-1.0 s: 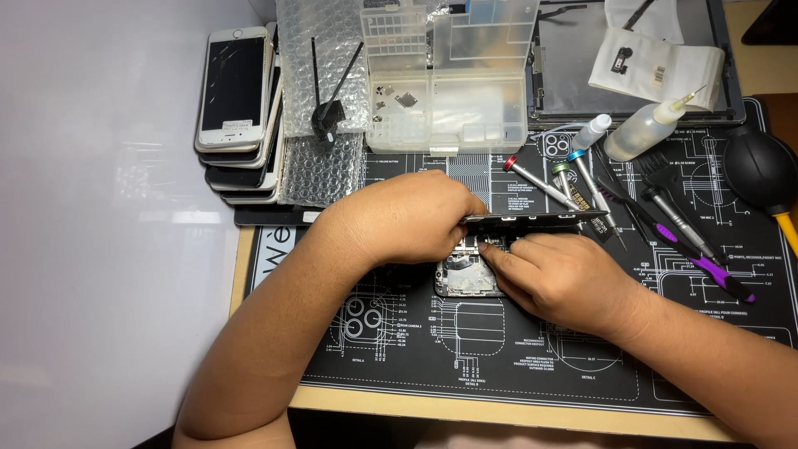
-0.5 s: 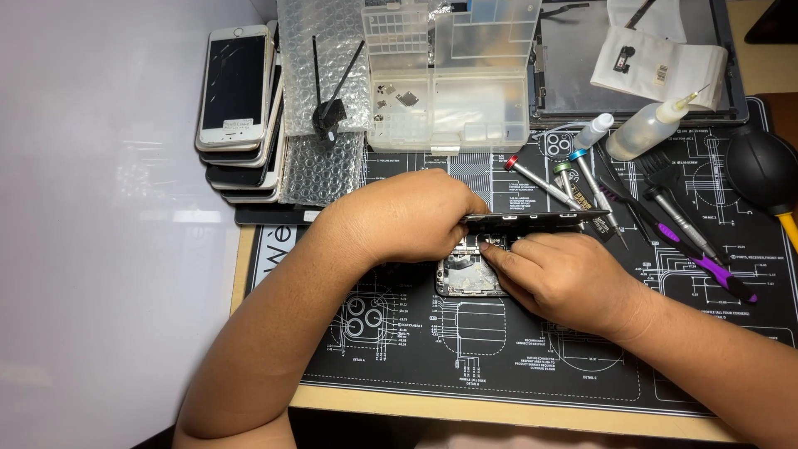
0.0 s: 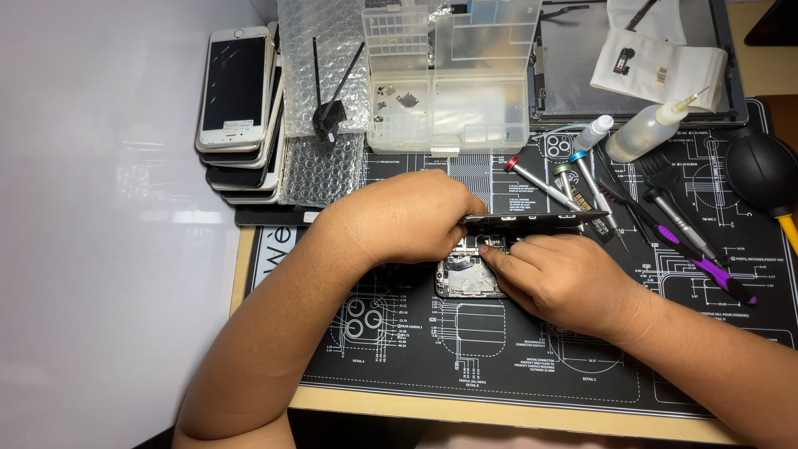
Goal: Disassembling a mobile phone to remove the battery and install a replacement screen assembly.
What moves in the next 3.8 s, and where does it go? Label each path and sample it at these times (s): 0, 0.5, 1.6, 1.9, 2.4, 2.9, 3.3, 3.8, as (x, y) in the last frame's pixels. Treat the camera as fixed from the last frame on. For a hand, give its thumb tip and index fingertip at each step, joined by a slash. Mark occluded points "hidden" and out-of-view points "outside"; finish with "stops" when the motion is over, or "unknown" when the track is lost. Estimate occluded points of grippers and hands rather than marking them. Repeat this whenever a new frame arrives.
right hand: (501, 265)/(490, 254) (501, 266)/(490, 255) (500, 268)/(486, 254) (497, 270)/(484, 254) (541, 256)/(527, 244) (532, 270)/(520, 242) (534, 268)/(516, 243) (533, 276)/(518, 250)

